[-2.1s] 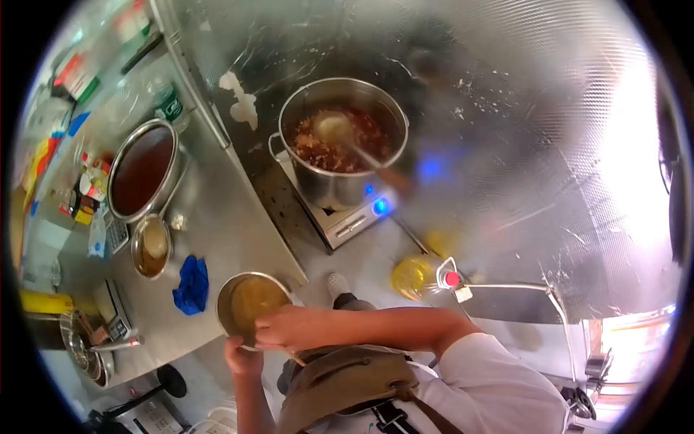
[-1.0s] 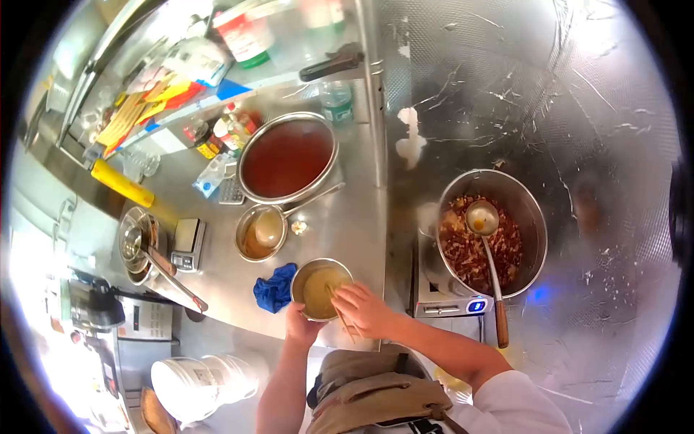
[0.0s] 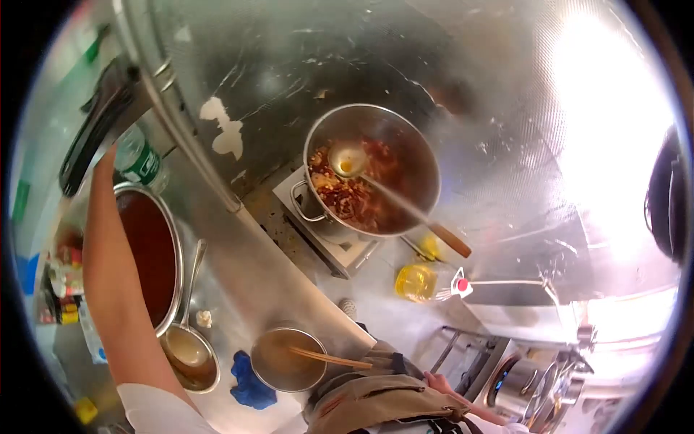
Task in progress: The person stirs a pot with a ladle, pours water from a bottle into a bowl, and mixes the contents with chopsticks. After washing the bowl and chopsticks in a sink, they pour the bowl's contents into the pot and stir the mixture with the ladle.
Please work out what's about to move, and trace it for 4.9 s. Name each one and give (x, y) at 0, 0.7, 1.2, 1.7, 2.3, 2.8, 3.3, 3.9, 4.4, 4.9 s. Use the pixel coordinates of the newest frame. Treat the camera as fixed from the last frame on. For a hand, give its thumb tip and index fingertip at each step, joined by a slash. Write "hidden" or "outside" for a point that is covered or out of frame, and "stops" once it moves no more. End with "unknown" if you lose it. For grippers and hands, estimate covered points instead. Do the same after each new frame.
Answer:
clear water bottle with green label: (138, 158) (166, 201) (217, 284) (262, 297) (262, 293) (259, 280) (255, 260) (395, 197) (399, 207) (412, 212)
white bottle cap: hidden (108, 207) (253, 299) hidden hidden (180, 309) hidden hidden hidden hidden
steel ladle with wooden handle: (397, 200) (397, 200) (397, 200) (397, 200) (397, 200) (397, 200) (397, 200) (436, 191) (457, 198) (461, 193)
left hand: (118, 131)/(118, 137) (123, 189)/(114, 196) (217, 259)/(205, 251) (260, 273)/(210, 268) (273, 273)/(215, 260) (277, 281)/(213, 253) (279, 273)/(225, 251) (422, 206)/(389, 151) (427, 200)/(395, 169) (430, 188)/(407, 174)
right hand: (425, 372)/(425, 384) (415, 338)/(412, 333) (282, 312)/(276, 294) (208, 309)/(222, 279) (234, 306)/(239, 281) (200, 320)/(179, 291) (461, 218)/(455, 212) (488, 225)/(480, 226) (514, 234)/(504, 236) (526, 234)/(512, 238)

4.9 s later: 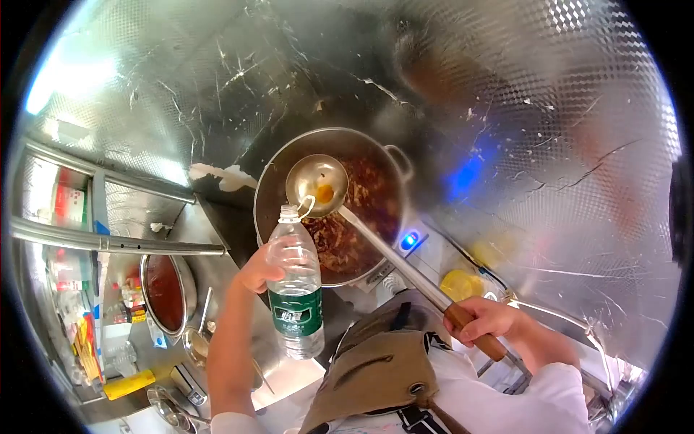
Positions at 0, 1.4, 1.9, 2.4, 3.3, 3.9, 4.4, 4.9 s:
clear water bottle with green label: (295, 284) (322, 301) (319, 305) (317, 306) (179, 309) (174, 353) (174, 365) (170, 368)
steel ladle with wooden handle: (388, 253) (425, 274) (423, 280) (418, 280) (357, 281) (334, 318) (356, 262) (321, 300)
left hand: (281, 274)/(298, 240) (296, 257)/(342, 263) (290, 262)/(336, 265) (286, 273)/(328, 265) (189, 333)/(152, 290) (181, 373)/(149, 343) (182, 383)/(155, 358) (178, 382)/(149, 365)
right hand: (461, 340)/(448, 333) (470, 359)/(460, 351) (469, 356)/(462, 349) (467, 359)/(457, 353) (468, 327)/(456, 320) (432, 354)/(434, 345) (452, 300)/(461, 288) (417, 326)/(421, 315)

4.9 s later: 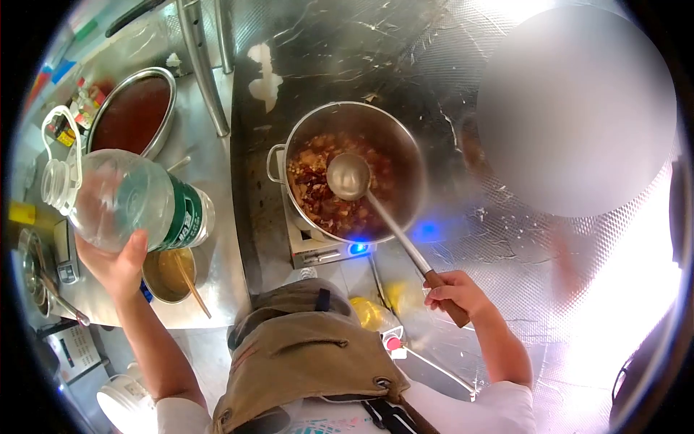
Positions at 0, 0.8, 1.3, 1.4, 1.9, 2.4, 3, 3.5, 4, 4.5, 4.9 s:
clear water bottle with green label: (132, 204) (131, 218) (131, 220) (131, 220) (137, 217) (120, 225) (125, 225) (111, 210) (109, 169) (124, 180) (161, 180)
steel ladle with wooden handle: (396, 231) (410, 199) (392, 199) (388, 198) (367, 197) (391, 207) (370, 216) (401, 217) (380, 219) (371, 205) (372, 204)
left hand: (139, 233)/(94, 177) (138, 251)/(93, 201) (135, 258)/(91, 208) (135, 259)/(91, 209) (144, 254)/(104, 202) (130, 265)/(88, 212) (130, 263)/(89, 211) (113, 218)/(76, 195) (112, 170)/(79, 164) (145, 190)/(107, 165) (188, 202)/(131, 166)
right hand: (434, 294)/(428, 290) (442, 271)/(445, 260) (397, 260)/(400, 254) (392, 257)/(396, 252) (385, 250)/(387, 241) (438, 282)/(439, 276) (399, 256)/(396, 262) (422, 283)/(426, 276) (391, 301)/(389, 291) (387, 252)/(373, 251) (251, 182)/(213, 151)

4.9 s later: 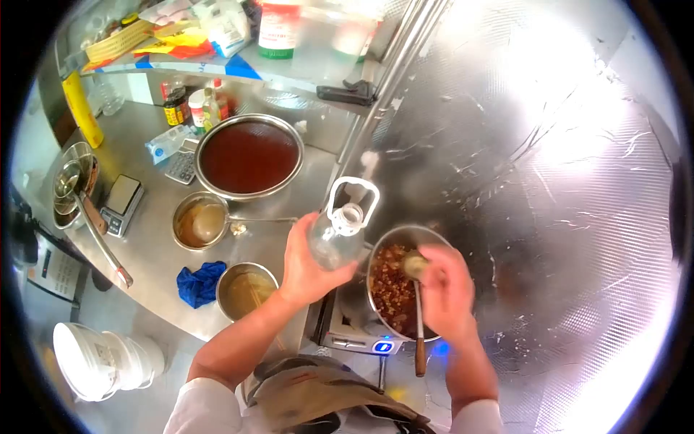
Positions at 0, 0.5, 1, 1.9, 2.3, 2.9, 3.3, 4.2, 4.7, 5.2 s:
pair of wooden chopsticks: (258, 299) (258, 299) (258, 299) (258, 299) (258, 299) (258, 299) (258, 299) (258, 299) (258, 299) (268, 284)
clear water bottle with green label: (336, 239) (332, 258) (339, 256) (321, 251) (320, 230) (309, 175) (313, 136) (328, 138) stops
white bottle cap: hidden hidden (314, 229) hidden hidden (299, 138) (299, 109) hidden hidden (341, 101)
left hand: (349, 263)/(313, 215) (344, 278)/(308, 231) (340, 282)/(311, 229) (328, 266)/(305, 215) (323, 243)/(299, 190) (309, 187)/(280, 160) (327, 135)/(295, 120) (338, 135)/(315, 123) (219, 276)/(210, 282) (233, 306)/(233, 312)
right hand: (432, 272)/(428, 252) (326, 240)/(297, 216) (334, 233)/(309, 203) (327, 214)/(356, 223) (318, 189)/(346, 195) (341, 166)/(351, 173) (421, 291)/(409, 305) (377, 315)/(370, 325) (285, 334)/(290, 309) (270, 289)/(276, 289)

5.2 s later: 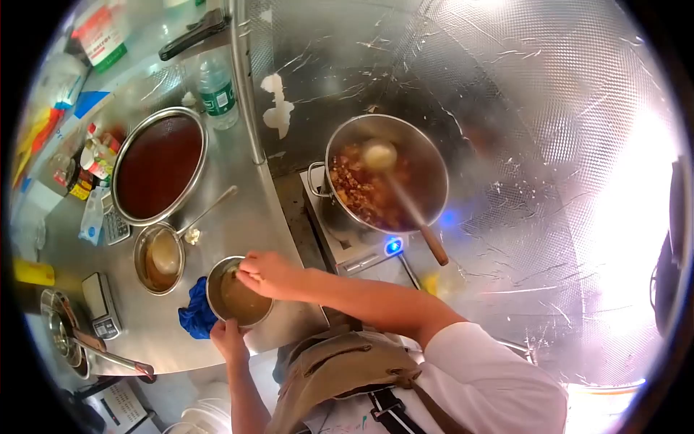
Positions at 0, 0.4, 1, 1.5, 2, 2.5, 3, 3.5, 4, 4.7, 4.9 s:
small steel mixing bowl: (240, 292) (269, 276) (366, 177) (383, 164) (381, 168) (380, 172) (382, 167) (399, 153) (385, 164) (303, 345) outside
pair of wooden chopsticks: (247, 271) (284, 252) (397, 178) (392, 161) (389, 160) (395, 170) (400, 174) (410, 172) (407, 173) (344, 322) outside
left hand: (234, 315)/(240, 321) (252, 303)/(255, 314) (341, 193)/(344, 196) (363, 173)/(366, 177) (366, 173)/(367, 176) (367, 169)/(362, 171) (391, 170)/(387, 171) (409, 169)/(406, 169) (392, 167)/(386, 168) (287, 378)/(290, 374) outside
right hand: (249, 279)/(255, 274) (277, 262)/(276, 257) (423, 170)/(420, 169) (414, 158)/(410, 155) (410, 156)/(409, 158) (417, 156)/(415, 166) (426, 159)/(421, 168) (430, 165)/(424, 171) (433, 166)/(428, 170) (365, 352)/(349, 347) outside

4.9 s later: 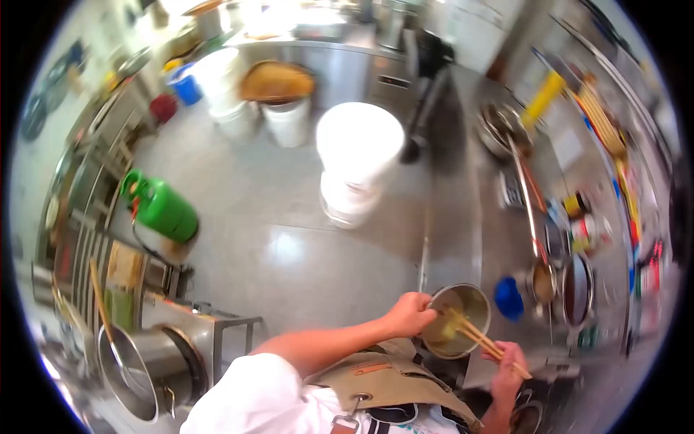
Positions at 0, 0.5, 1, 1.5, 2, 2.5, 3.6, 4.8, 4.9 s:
small steel mixing bowl: (455, 320) (250, 186) (162, 170) (119, 127) (95, 123) (79, 110) (93, 119) stops
pair of wooden chopsticks: (488, 344) (282, 175) (175, 152) (129, 119) (102, 116) (85, 105) (95, 115) (93, 121) (94, 121)
metal tap lever: hidden hidden hidden hidden hidden (80, 91) (84, 106) stops
left hand: (432, 309)/(432, 313) (239, 204)/(243, 209) (159, 186)/(162, 183) (114, 136)/(114, 135) (91, 128)/(90, 128) (76, 114)/(76, 115) (91, 123)/(91, 123) stops
right hand: (512, 349)/(497, 346) (298, 152)/(295, 163) (182, 147)/(181, 142) (195, 118)/(199, 120) (114, 98)/(116, 99) (100, 91)/(101, 92) (87, 106)/(90, 107) stops

